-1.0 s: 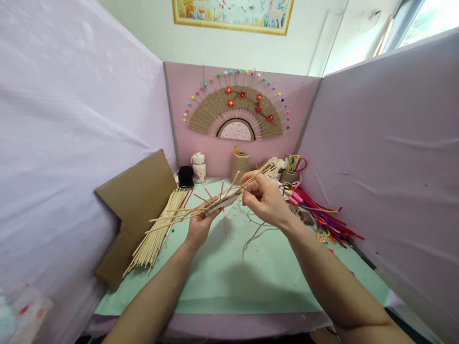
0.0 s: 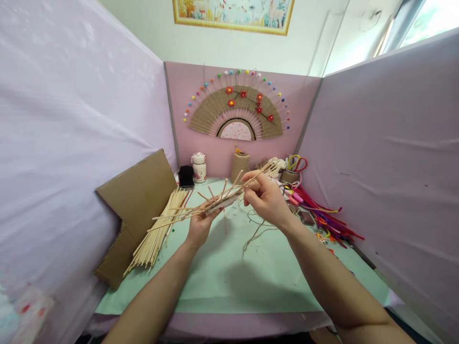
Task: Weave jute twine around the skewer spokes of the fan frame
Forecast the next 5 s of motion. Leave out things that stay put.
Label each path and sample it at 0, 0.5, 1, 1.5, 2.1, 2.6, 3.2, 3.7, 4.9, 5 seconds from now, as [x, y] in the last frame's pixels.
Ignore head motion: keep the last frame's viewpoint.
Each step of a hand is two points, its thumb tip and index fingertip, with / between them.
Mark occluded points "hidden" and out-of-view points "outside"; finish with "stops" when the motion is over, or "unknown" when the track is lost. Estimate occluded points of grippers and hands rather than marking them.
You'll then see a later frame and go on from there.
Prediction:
jute twine: [257, 226] [257, 223] [258, 223] [258, 223] [253, 221] [239, 222] [237, 222] [250, 217] [278, 213] [280, 212]
left hand: [220, 209]/[218, 199] [220, 209]/[218, 199] [220, 209]/[217, 200] [219, 209]/[216, 200] [214, 205]/[211, 198] [216, 207]/[213, 198] [216, 207]/[212, 198] [214, 205]/[210, 197] stops
right hand: [247, 193]/[243, 184] [248, 188]/[242, 184] [249, 188]/[243, 189] [249, 187]/[239, 184] [249, 189]/[254, 174] [239, 195]/[235, 185] [237, 187]/[231, 173] [251, 187]/[250, 182] [232, 207]/[234, 209] [237, 205]/[239, 210]

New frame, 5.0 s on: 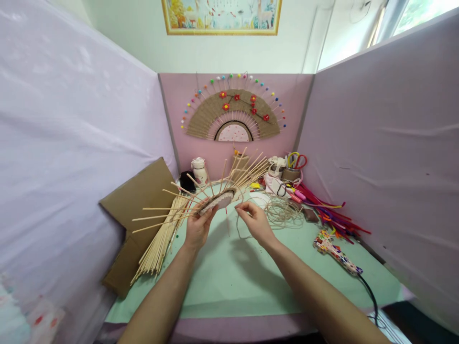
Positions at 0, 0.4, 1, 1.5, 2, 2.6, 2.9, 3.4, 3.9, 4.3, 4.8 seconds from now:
skewer fan frame: [216, 195] [215, 201] [228, 204] [231, 208] [233, 208] [235, 209] [234, 208] [237, 209] [244, 213] stops
jute twine: [277, 212] [271, 212] [278, 209] [269, 212] [266, 215] [277, 214] stops
patterned hot glue gun: [331, 248] [331, 248] [331, 248] [331, 248] [331, 248] [331, 248] [340, 239] [341, 220] [302, 223] [284, 226] [289, 227]
left hand: [211, 208]/[206, 200] [215, 210]/[212, 201] [222, 216]/[219, 207] [222, 220]/[223, 209] [225, 223]/[229, 214] [228, 221]/[232, 213] [228, 220]/[231, 212] [231, 223]/[235, 212] [235, 231]/[245, 223] stops
right hand: [236, 207]/[239, 212] [277, 191]/[276, 192] [292, 179]/[288, 178] [263, 203]/[264, 207] [277, 212]/[269, 207] [351, 244]/[359, 238] [330, 254]/[337, 241] [344, 234]/[345, 239] [306, 233]/[314, 256] [303, 232]/[305, 251] [304, 233]/[301, 248]

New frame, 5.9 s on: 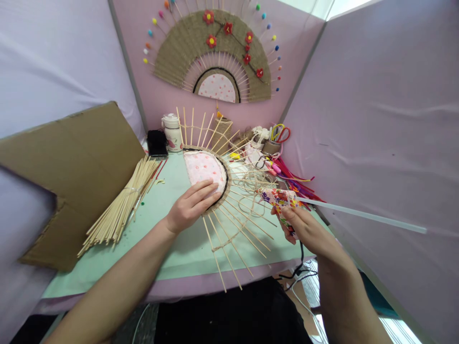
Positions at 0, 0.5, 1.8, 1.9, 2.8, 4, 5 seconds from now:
jute twine: [251, 185] [251, 185] [251, 185] [252, 182] [252, 186] [244, 192] [248, 190]
patterned hot glue gun: [283, 200] [282, 201] [305, 219] stops
left hand: [210, 203]/[222, 196] [211, 203]/[223, 196] [205, 194]/[210, 182] stops
right hand: [278, 206]/[275, 221] [277, 207]/[274, 220] [282, 188]/[278, 179] [269, 180]/[265, 173] [253, 179]/[258, 188] [249, 165]/[244, 164] [254, 185]/[257, 189]

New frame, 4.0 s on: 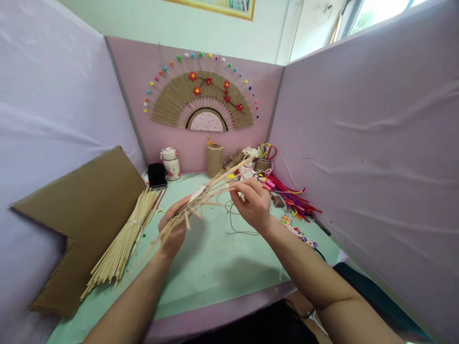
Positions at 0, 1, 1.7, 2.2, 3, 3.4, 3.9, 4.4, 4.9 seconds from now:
skewer fan frame: hidden [209, 206] [212, 207] [210, 206] [217, 213] stops
jute twine: [237, 213] [240, 210] [242, 210] [245, 207] stops
right hand: [235, 189]/[230, 189] [244, 206]/[249, 209] [246, 208]/[251, 213] [280, 209]/[284, 203] [259, 216]/[256, 217] [260, 217]/[255, 217] stops

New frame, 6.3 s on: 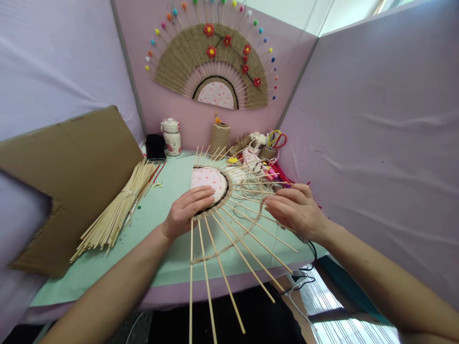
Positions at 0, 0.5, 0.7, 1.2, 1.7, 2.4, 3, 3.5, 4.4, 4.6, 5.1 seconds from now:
skewer fan frame: [222, 199] [223, 200] [222, 199] [223, 200] [217, 191] [187, 157] [192, 161] [192, 163] [193, 170] stops
patterned hot glue gun: [289, 215] [289, 215] [289, 215] [289, 215] [289, 215] [286, 218] [288, 219] [292, 214] [238, 155] [233, 156] [230, 158]
left hand: [209, 213]/[216, 201] [209, 213]/[217, 200] [209, 211]/[216, 200] [209, 212]/[217, 201] [201, 201]/[207, 192] [175, 175]/[167, 168] [176, 177]/[175, 175] [177, 178]/[177, 175] [186, 182]/[181, 177] stops
right hand: [272, 208]/[263, 203] [274, 208]/[265, 206] [273, 208]/[269, 204] [274, 207]/[266, 204] [293, 198]/[307, 189] [280, 224]/[283, 214] [288, 224]/[293, 219] [293, 221]/[293, 213] [229, 166]/[226, 175] [227, 166]/[220, 169] [224, 168]/[217, 171]

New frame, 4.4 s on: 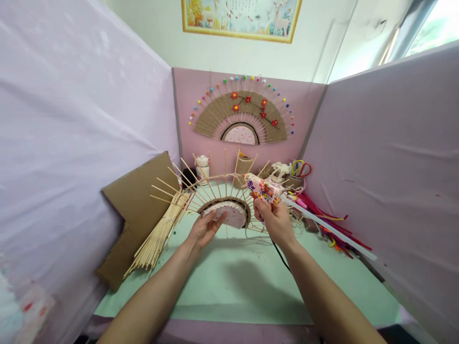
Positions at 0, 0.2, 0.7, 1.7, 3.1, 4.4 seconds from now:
jute twine: [260, 221] [260, 221] [260, 221] [260, 221] [260, 221] [280, 217]
patterned hot glue gun: [264, 190] [260, 191] [257, 192] [256, 193] hidden [321, 261]
right hand: [256, 198]/[253, 205] [255, 198]/[248, 200] [251, 200]/[245, 201] [250, 200]/[245, 206] [296, 233]/[292, 223] [272, 184]/[278, 195]

